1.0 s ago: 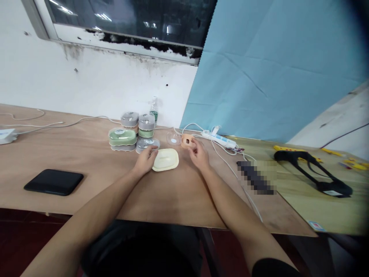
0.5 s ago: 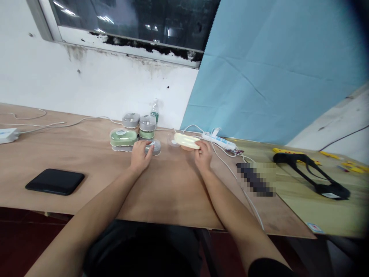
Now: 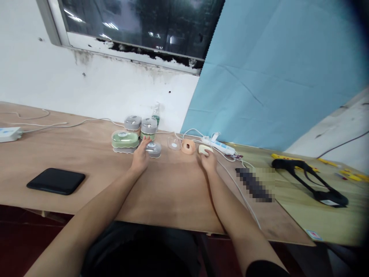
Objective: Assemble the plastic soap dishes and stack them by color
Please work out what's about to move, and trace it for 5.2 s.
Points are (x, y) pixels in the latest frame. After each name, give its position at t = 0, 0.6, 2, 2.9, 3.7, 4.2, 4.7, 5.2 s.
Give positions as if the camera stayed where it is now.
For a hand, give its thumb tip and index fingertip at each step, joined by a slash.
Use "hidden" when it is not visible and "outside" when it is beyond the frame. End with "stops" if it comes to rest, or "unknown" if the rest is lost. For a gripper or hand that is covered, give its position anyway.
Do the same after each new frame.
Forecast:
clear soap dish lid: (152, 147) (151, 147) (165, 156) (173, 145) (173, 143) stops
gray soap dish tray: (152, 152) (153, 151) (165, 161) stops
left hand: (145, 153)/(152, 140) (155, 161)/(158, 150) (163, 167)/(160, 148) (163, 167)/(160, 151) (163, 167)/(161, 154) stops
right hand: (202, 153)/(205, 150) (199, 156)/(201, 155) (171, 167)/(171, 155) (178, 145)/(177, 149) (176, 147)/(176, 143) stops

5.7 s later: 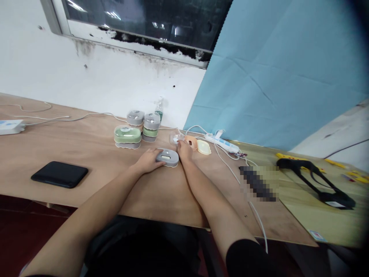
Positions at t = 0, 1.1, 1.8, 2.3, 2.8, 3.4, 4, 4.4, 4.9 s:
gray soap dish tray: (168, 157) (165, 153) (161, 147) (178, 140) (195, 137) (192, 141) stops
cream soap dish base: (168, 165) (166, 160) (163, 153) (166, 157) stops
left hand: (165, 163)/(164, 151) (164, 158)/(157, 142) (160, 150)/(152, 137) (164, 155)/(158, 140) (166, 158)/(161, 144) stops
right hand: (179, 144)/(177, 141) (174, 148)/(171, 147) (170, 149)/(169, 154) (186, 141)/(183, 146) (198, 139)/(193, 141) (193, 142)/(191, 147) (193, 146)/(196, 142) stops

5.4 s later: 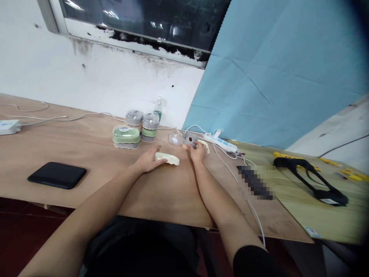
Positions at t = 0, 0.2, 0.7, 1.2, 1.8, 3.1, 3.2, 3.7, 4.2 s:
cream soap dish base: (168, 158) (168, 159) (167, 159) (163, 148) (159, 145) (204, 143) stops
left hand: (166, 160)/(161, 146) (166, 160)/(161, 146) (166, 160)/(161, 146) (153, 142)/(154, 149) (146, 137)/(148, 140) (161, 151)/(161, 148) (161, 151)/(161, 148) (161, 152)/(160, 148) (142, 138)/(138, 131)
right hand: (190, 145)/(194, 143) (191, 145)/(194, 143) (190, 146)/(194, 143) (182, 146)/(183, 139) (174, 152)/(170, 147) (205, 150)/(204, 146) (204, 150)/(202, 147) (206, 151)/(205, 148) (206, 149)/(206, 147)

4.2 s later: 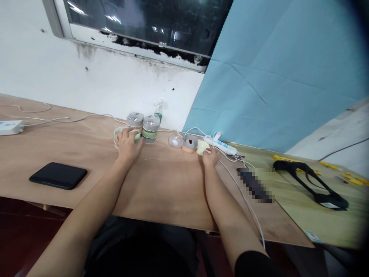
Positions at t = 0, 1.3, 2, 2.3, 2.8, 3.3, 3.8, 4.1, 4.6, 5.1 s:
clear soap dish lid: (127, 133) (160, 151) (175, 146) (177, 141) (176, 139) stops
green soap dish tray: (127, 138) (160, 156) stops
left hand: (143, 139)/(139, 133) (160, 161)/(157, 145) (160, 163)/(155, 142) (160, 162)/(155, 141) (160, 162)/(156, 143) (160, 162)/(158, 147) unknown
right hand: (206, 152)/(206, 149) (163, 162)/(162, 150) (186, 144)/(183, 143) (182, 146)/(188, 140) (178, 149)/(179, 145) (175, 147)/(177, 143) (179, 144)/(178, 143) (181, 143)/(179, 142) (177, 145)/(177, 142) (179, 145)/(177, 142)

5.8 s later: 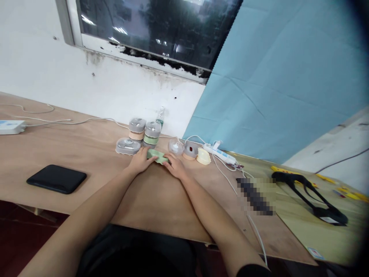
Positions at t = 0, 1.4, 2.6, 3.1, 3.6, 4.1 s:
green soap dish tray: (157, 156) (163, 143) (192, 147) stops
cream soap dish base: hidden (162, 169) hidden hidden hidden (159, 161)
left hand: (156, 157)/(151, 147) (162, 161)/(160, 152) unknown
right hand: (163, 162)/(162, 156) (165, 160)/(161, 159) (195, 152)/(195, 149) (196, 151)/(195, 151) (196, 151)/(195, 151) (179, 155)/(181, 148)

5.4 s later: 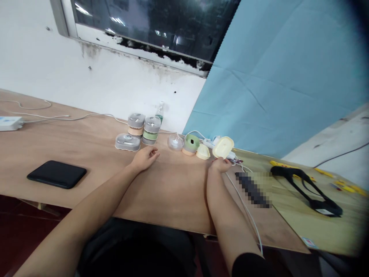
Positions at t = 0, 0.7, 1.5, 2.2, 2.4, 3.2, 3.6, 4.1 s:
cream soap dish base: (223, 148) (204, 148) stops
gray soap dish tray: (127, 144) (127, 144) (127, 143) (162, 158) stops
clear soap dish lid: (127, 139) (127, 139) (126, 140) (162, 153) (161, 152) (176, 142) stops
left hand: (158, 154)/(158, 151) (160, 157)/(159, 154) (146, 148)/(141, 139) (161, 162)/(158, 148) (159, 162)/(156, 147) (158, 158)/(155, 147) stops
right hand: (221, 158)/(226, 156) (208, 155)/(211, 151) (209, 154)/(213, 151) (188, 148)/(190, 143) (165, 159)/(165, 149) (180, 145)/(178, 148) (178, 148)/(178, 149) (177, 149)/(177, 148)

